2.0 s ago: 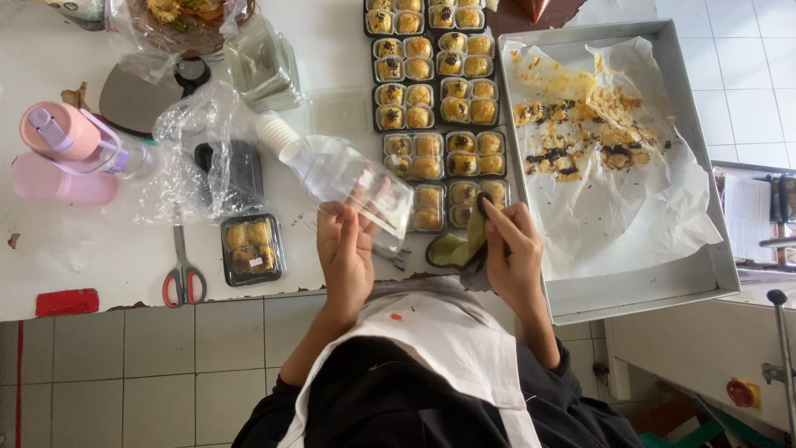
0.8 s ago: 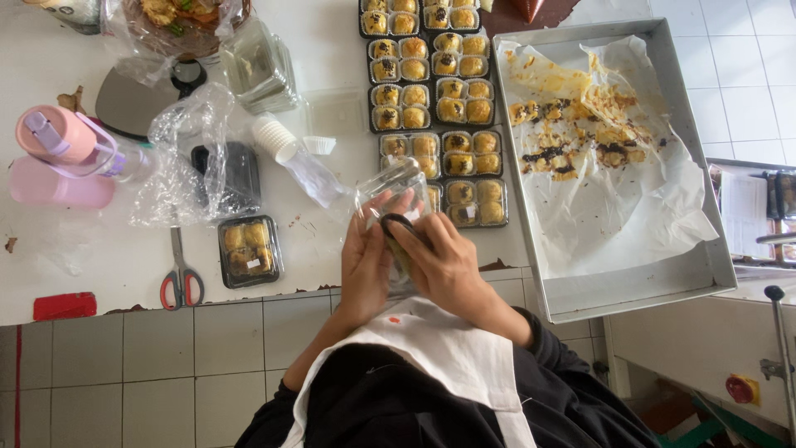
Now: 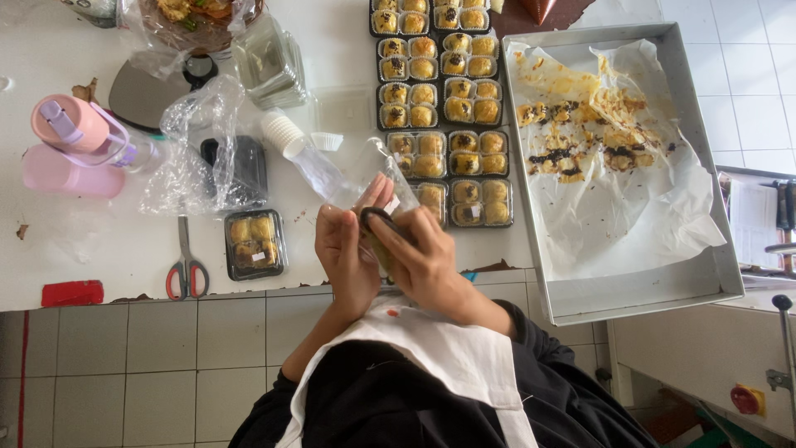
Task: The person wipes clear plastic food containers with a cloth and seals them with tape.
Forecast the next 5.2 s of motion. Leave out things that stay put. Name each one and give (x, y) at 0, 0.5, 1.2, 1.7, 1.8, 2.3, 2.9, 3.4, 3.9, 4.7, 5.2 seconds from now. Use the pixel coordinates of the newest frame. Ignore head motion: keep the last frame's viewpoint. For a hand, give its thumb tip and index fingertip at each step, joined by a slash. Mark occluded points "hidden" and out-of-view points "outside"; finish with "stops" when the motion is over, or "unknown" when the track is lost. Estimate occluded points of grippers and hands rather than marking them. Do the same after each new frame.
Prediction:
green and grey cloth: (379, 236) (379, 237) (381, 233) (376, 229) (377, 235) (394, 245) (393, 219) (399, 211) (398, 201) (384, 230) (439, 247)
clear plastic lid: (383, 187) (383, 187) (380, 188) (379, 194) (376, 194) (381, 211) (370, 186) (371, 188) (367, 209) (365, 213) (395, 207)
left hand: (348, 217)/(354, 220) (342, 217)/(351, 219) (350, 228)/(355, 226) (347, 234)/(353, 228) (349, 234)/(353, 229) (300, 245)/(350, 254) (369, 237)/(370, 236) (368, 250)/(368, 250) (367, 273)/(364, 273) (362, 266)/(361, 266) (315, 236)/(330, 254)
right hand: (379, 240)/(375, 212) (381, 241)/(372, 219) (382, 237)/(377, 212) (381, 233)/(375, 209) (380, 236)/(370, 210) (404, 228)/(393, 206) (398, 218)/(392, 198) (408, 212)/(397, 186) (408, 204)/(399, 178) (388, 227)/(380, 205) (476, 185)/(426, 192)

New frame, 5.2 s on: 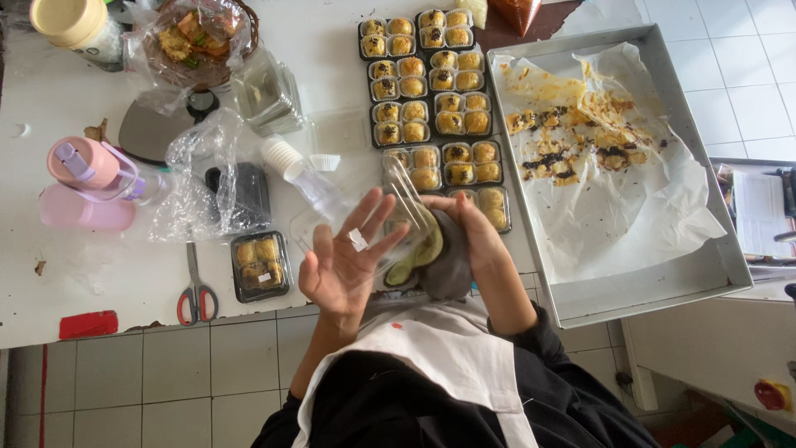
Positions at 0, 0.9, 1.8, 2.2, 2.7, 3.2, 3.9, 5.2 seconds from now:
green and grey cloth: (433, 258) (403, 241) (369, 237) (377, 227) (375, 224) (359, 224) (387, 227) (370, 215)
clear plastic lid: (386, 220) (396, 210) (386, 200) stops
left hand: (311, 251)/(326, 268) (375, 246)/(386, 184) (313, 221)/(358, 175) (331, 222)/(355, 176) (339, 204)/(361, 171) (320, 219)/(351, 169) (345, 236)/(366, 190) (343, 218)/(352, 173)
right hand: (464, 196)/(417, 205) (405, 227)/(396, 200) (370, 246)/(356, 217) (380, 225)/(367, 198) (374, 229)/(360, 196) (364, 246)/(346, 210) (395, 225)/(383, 200) (379, 224)/(361, 186)

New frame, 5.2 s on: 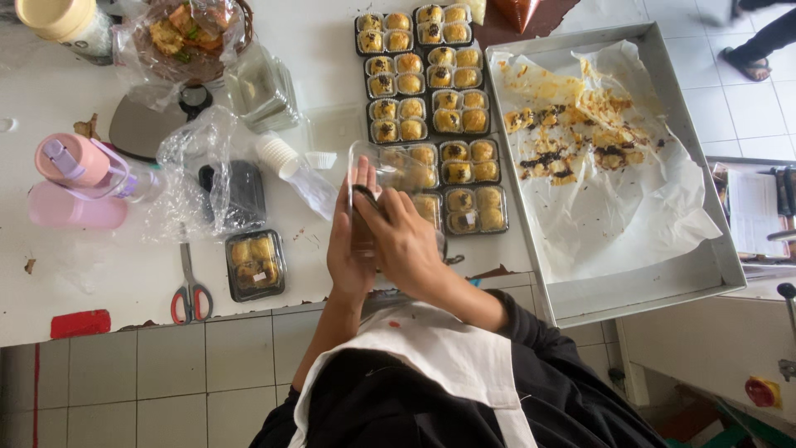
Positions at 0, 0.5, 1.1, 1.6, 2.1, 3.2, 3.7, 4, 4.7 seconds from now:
green and grey cloth: (368, 212) (364, 215) (363, 222) (359, 221) (369, 213) (380, 232) (354, 230) (354, 233) (367, 217)
clear plastic lid: (386, 193) (373, 203) (367, 200) (367, 204) (366, 206) (380, 214) (368, 199) stops
left hand: (340, 215)/(350, 168) (324, 192)/(355, 172) (322, 209)/(352, 163) (317, 224)/(339, 173) (312, 227)/(338, 172) (361, 229)/(363, 184) (310, 212)/(340, 170) (314, 219)/(338, 175) (281, 232)/(332, 205)
right hand: (378, 221)/(359, 183) (378, 243)/(347, 215) (369, 238)/(356, 208) (369, 228)/(357, 209) (372, 227)/(356, 204) (383, 227)/(366, 200) (361, 251)/(336, 222) (359, 248)/(334, 220) (378, 229)/(355, 202)

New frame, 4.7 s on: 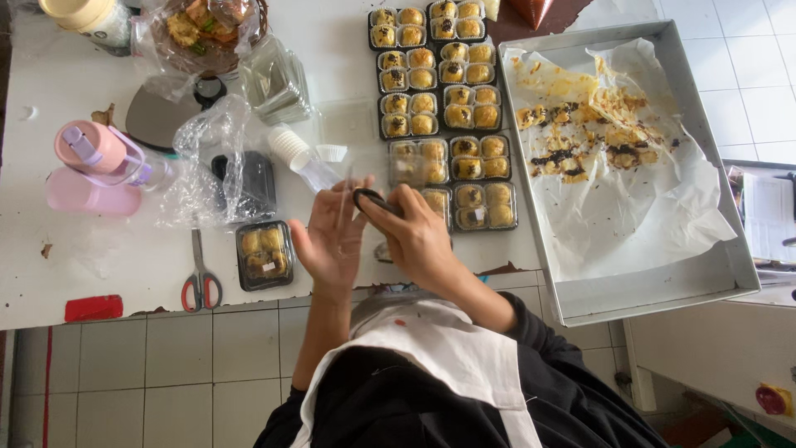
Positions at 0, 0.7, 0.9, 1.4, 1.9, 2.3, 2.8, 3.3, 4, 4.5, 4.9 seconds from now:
green and grey cloth: (376, 209) (359, 204) (362, 194) (411, 231) (558, 278) (559, 261) (526, 237) (524, 245) (520, 247) (477, 190) (407, 129)
clear plastic lid: (379, 193) (371, 185) (366, 170) (363, 153) (422, 75) (400, 92) stops
clear plastic lid: (347, 121) (347, 121) (347, 121) (347, 121) (347, 121) (347, 121) (338, 109) (330, 82) (314, 79) (341, 75) (378, 84)
left hand: (291, 222)/(341, 197) (356, 215)/(339, 165) (364, 217)/(334, 169) (341, 175)/(332, 133) (434, 102)/(421, 58) (415, 121)/(417, 92) (352, 146)/(354, 143) (347, 106)/(347, 104) (309, 77)/(308, 77) (284, 97)/(302, 113) (358, 146)/(390, 101)
right hand: (386, 221)/(364, 193) (362, 218)/(349, 190) (369, 207)/(362, 178) (421, 215)/(402, 197) (619, 247)/(613, 227) (623, 227)/(616, 212) (574, 195)/(566, 181) (568, 204)/(561, 188) (561, 205)/(555, 189) (501, 174)/(499, 146) (415, 155)/(402, 117)

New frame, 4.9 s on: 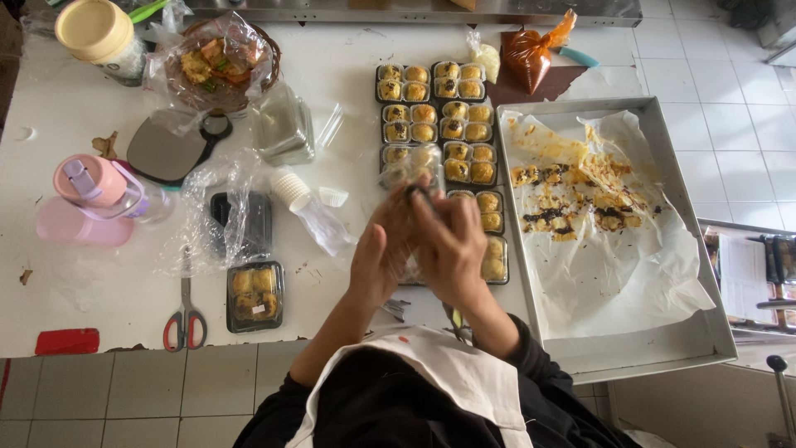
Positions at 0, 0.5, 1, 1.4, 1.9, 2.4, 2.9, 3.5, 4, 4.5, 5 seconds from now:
green and grey cloth: (420, 205) (407, 212) (446, 283) (415, 263) (387, 236) (403, 212) (384, 243) (408, 233) (394, 266) (393, 297) (387, 296)
clear plastic lid: (408, 189) (403, 184) (421, 220) (441, 227) (417, 219) (409, 210) (396, 206) (413, 216) (380, 214) (378, 223) (375, 221)
left hand: (375, 224)/(406, 178) (358, 219)/(382, 172) (354, 211)/(386, 196) (400, 219)/(422, 190) (358, 225)/(397, 187) (362, 235)/(383, 186) (347, 228)/(363, 179) (375, 240)/(393, 186) (352, 238)/(352, 184) (352, 248)/(352, 186) (347, 251)/(349, 184)
right hand: (426, 229)/(417, 196) (413, 219)/(398, 197) (454, 224)/(437, 205) (431, 250)/(424, 224) (390, 258)/(381, 225) (403, 231)/(402, 196) (391, 267)/(377, 235) (404, 227)/(410, 189) (404, 254)/(397, 230) (402, 283)/(386, 274) (397, 284)/(375, 267)

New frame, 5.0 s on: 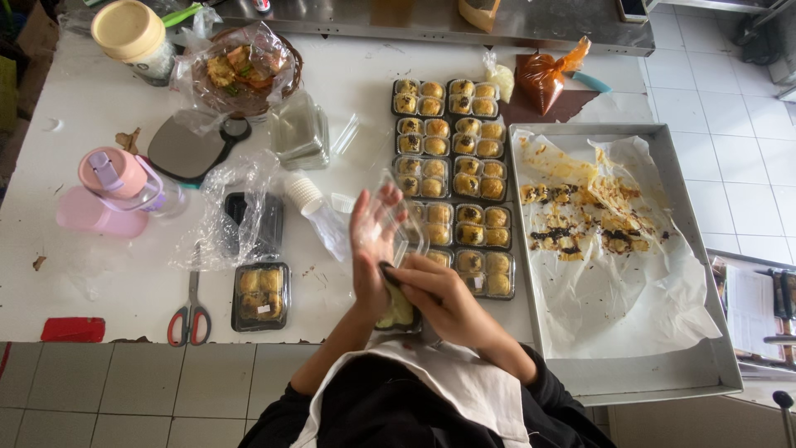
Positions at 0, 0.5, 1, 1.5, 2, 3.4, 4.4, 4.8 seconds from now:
green and grey cloth: (396, 301) (390, 271) (381, 290) (378, 250) (389, 267) (559, 378) (534, 358) (528, 374)
clear plastic lid: (393, 224) (387, 224) (380, 219) (393, 219) (375, 236) (510, 215) (487, 220) (487, 220)
left hand: (361, 254)/(365, 190) (349, 247)/(362, 191) (337, 248)/(341, 186) (348, 244)/(369, 192) (336, 270)/(352, 209) (520, 251)/(528, 197) (402, 166)/(392, 152) (420, 164)/(411, 144)
right hand: (406, 290)/(386, 272) (397, 265)/(382, 240) (385, 284)/(370, 257) (378, 274)/(373, 233) (389, 267)/(387, 241) (624, 435)/(596, 429) (573, 360)/(552, 358) (562, 384)/(536, 382)

